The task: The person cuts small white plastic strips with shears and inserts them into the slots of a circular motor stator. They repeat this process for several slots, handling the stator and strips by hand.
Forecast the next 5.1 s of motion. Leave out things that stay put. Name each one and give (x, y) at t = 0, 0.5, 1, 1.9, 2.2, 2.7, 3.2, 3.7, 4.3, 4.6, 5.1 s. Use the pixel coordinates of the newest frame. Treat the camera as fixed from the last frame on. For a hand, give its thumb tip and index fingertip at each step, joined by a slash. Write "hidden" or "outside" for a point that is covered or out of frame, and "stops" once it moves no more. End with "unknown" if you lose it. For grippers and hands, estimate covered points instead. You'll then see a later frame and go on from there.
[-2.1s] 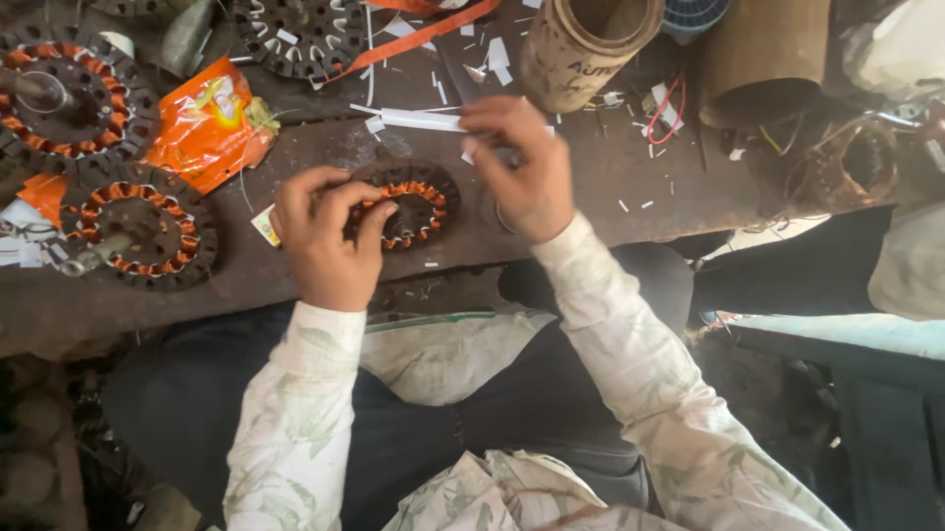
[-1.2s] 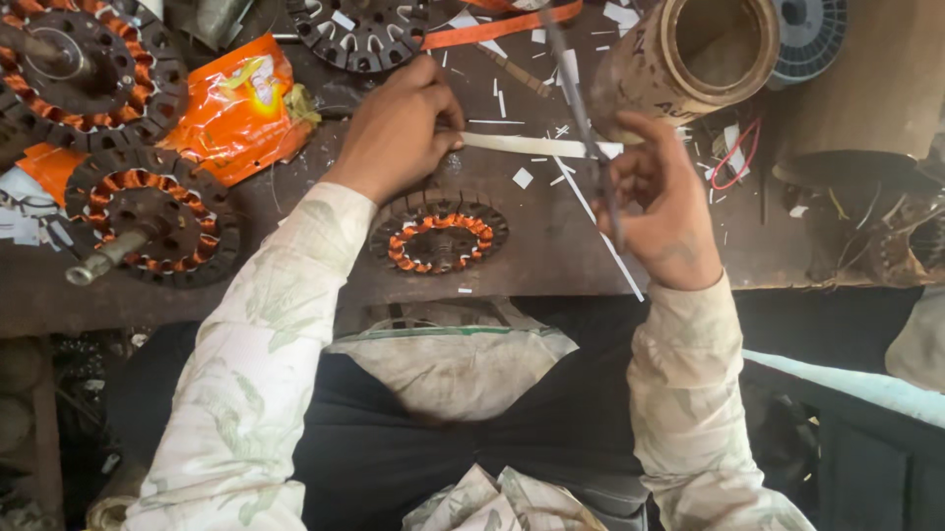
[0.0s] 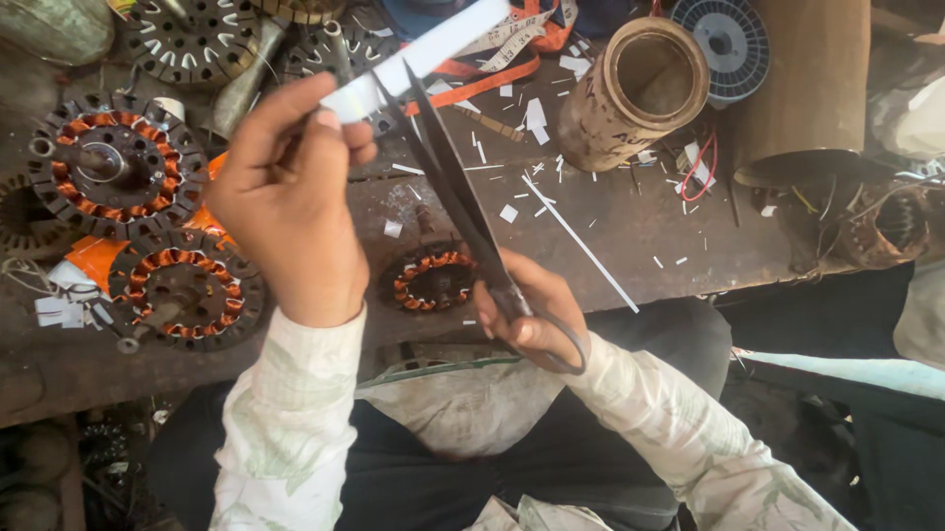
large metal shears: (472, 229) (473, 241) (478, 234) (480, 227) (479, 229) (473, 229) (468, 228) (515, 166) (518, 176) stops
long white plastic strip: (418, 59) (512, 81) (496, 103) (459, 141) stops
small white plastic piece: hidden hidden hidden (394, 145) (415, 131) (412, 133) (407, 138) (384, 136) (496, 236) (505, 249) (518, 263)
left hand: (328, 112)/(317, 74) (393, 144)/(383, 122) (407, 156)/(399, 133) (388, 150)/(375, 125) (406, 145)/(407, 107) (397, 145)/(389, 122) (396, 148)/(386, 124) (384, 141)/(383, 109) (480, 247)/(484, 230) (490, 251)/(499, 232) (507, 267)/(511, 256)
right hand: (528, 334)/(472, 250) (513, 345)/(476, 256) (507, 337)/(479, 251) (503, 331)/(482, 245) (512, 338)/(482, 250) (493, 335)/(481, 246) (484, 326)/(476, 248) (518, 216)/(549, 181) (525, 241)/(529, 214) (521, 264)/(523, 235) (519, 268)/(528, 262)

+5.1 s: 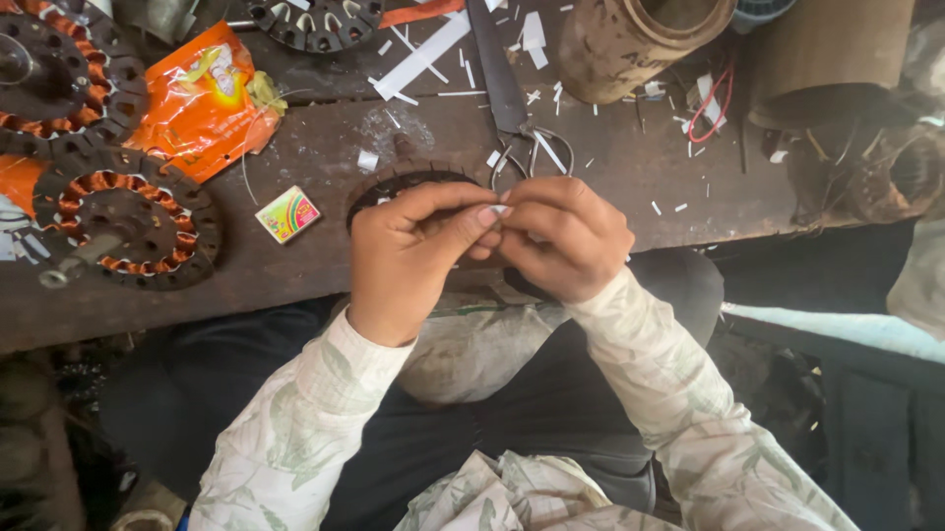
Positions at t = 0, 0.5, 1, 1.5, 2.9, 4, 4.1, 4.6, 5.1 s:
small copper-wound motor stator: (396, 192) (396, 192) (396, 192) (396, 192) (396, 192) (421, 214) (420, 212) (423, 214) (442, 209)
small white plastic piece: (499, 211) (479, 219) (498, 218) (497, 206) (505, 175) (444, 220) (443, 224) (450, 217) (457, 220)
left hand: (485, 214)/(492, 202) (469, 219)/(465, 213) (485, 223)/(486, 203) (491, 216)/(486, 195) (386, 218)/(350, 173) (430, 233)/(415, 189) (429, 232)/(414, 188) (437, 233)/(424, 190) (450, 239)/(450, 226)
right hand: (500, 216)/(510, 210) (491, 223)/(498, 206) (501, 223)/(507, 212) (505, 206)/(515, 192) (521, 184)/(527, 169) (463, 236)/(448, 218) (464, 239)/(451, 218) (470, 230)/(463, 218) (480, 232)/(471, 218)

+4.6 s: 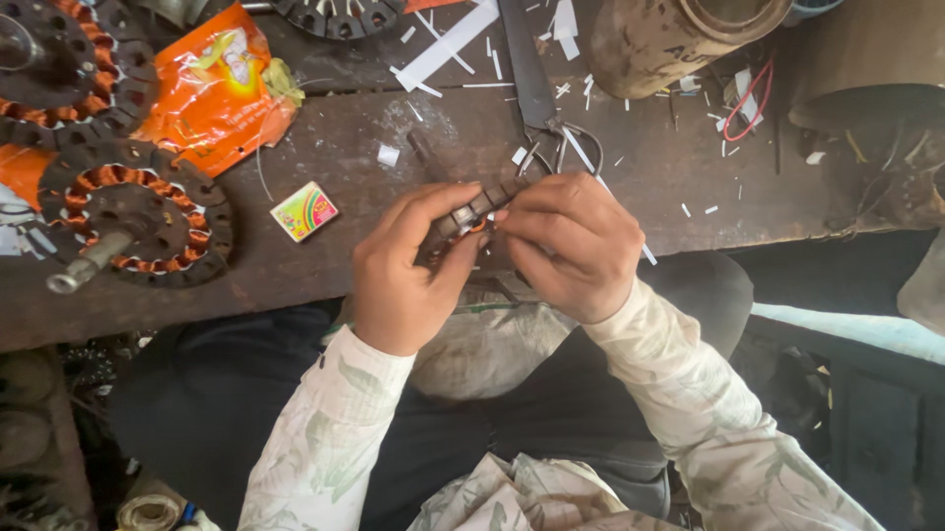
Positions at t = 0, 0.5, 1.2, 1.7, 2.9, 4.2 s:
small copper-wound motor stator: (470, 215) (487, 209) (487, 217) (488, 217) (467, 202) (470, 196)
small white plastic piece: (492, 217) (499, 220) (499, 227) (501, 227) (476, 201) hidden
left hand: (474, 232)/(466, 187) (486, 237)/(491, 226) (485, 241)/(490, 231) (486, 245)/(492, 234) (469, 211)/(421, 170) (484, 214)/(470, 167)
right hand: (511, 231)/(508, 219) (521, 233)/(516, 220) (521, 240)/(514, 226) (521, 240)/(514, 226) (494, 210)/(505, 161) (490, 198)/(523, 163)

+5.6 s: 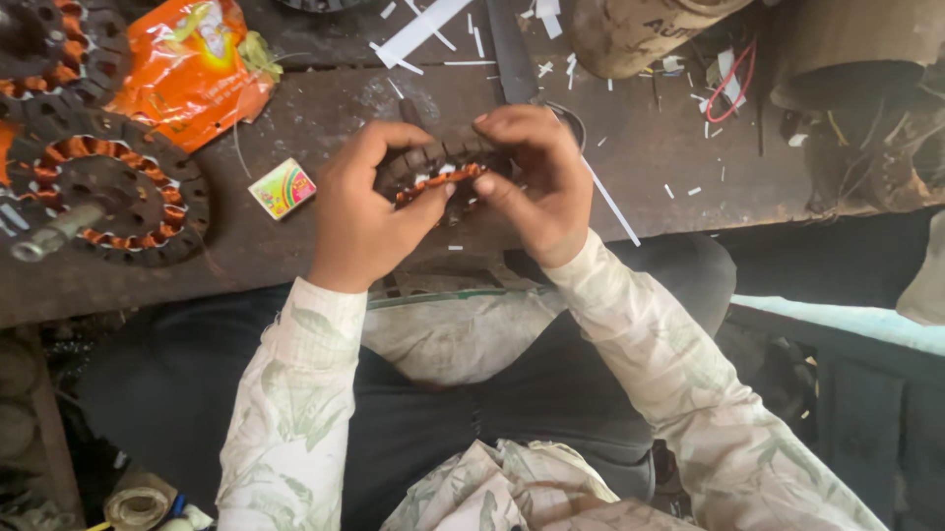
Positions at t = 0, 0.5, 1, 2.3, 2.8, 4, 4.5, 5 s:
small copper-wound motor stator: (440, 174) (494, 249) (479, 240) (469, 188) (467, 183) (461, 176) (464, 179) (449, 173)
left hand: (447, 182)/(419, 135) (485, 267)/(481, 246) (482, 244)/(469, 232) (468, 203)/(453, 174) (466, 200)/(443, 168) (462, 194)/(437, 152) stops
right hand: (488, 176)/(495, 144) (569, 206)/(517, 225) (541, 179)/(505, 214) (485, 202)/(485, 168) (482, 198)/(486, 139) (485, 184)/(475, 145) (482, 180)/(493, 118) (477, 184)/(479, 166)

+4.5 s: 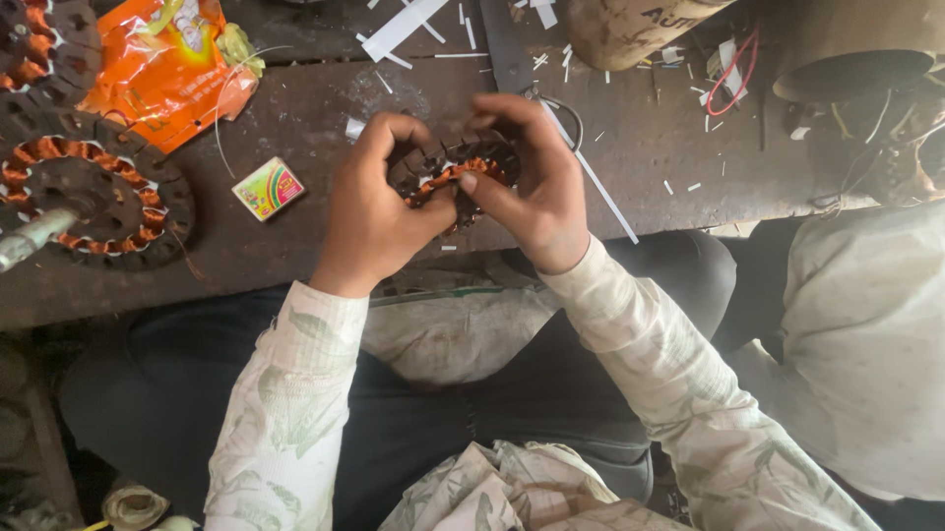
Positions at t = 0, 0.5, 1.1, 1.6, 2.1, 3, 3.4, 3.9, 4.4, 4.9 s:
small copper-wound motor stator: (455, 177) (439, 171) (454, 176) (452, 173) (451, 173) (456, 172) (447, 171) (422, 193) (419, 187) (431, 183)
left hand: (447, 188)/(423, 140) (449, 194)/(425, 148) (450, 189)/(426, 146) (453, 185)/(428, 144) (452, 187)/(428, 143) (448, 183)/(425, 148) (447, 178)/(423, 139) (431, 202)/(428, 147) (431, 198)/(434, 149) (441, 195)/(437, 143)
right hand: (473, 178)/(482, 113) (468, 182)/(469, 164) (473, 169)/(489, 117) (472, 174)/(485, 128) (467, 172)/(483, 126) (466, 161)/(484, 123) (464, 154)/(475, 110) (477, 179)/(480, 161) (452, 193)/(456, 178) (461, 189)/(466, 178)

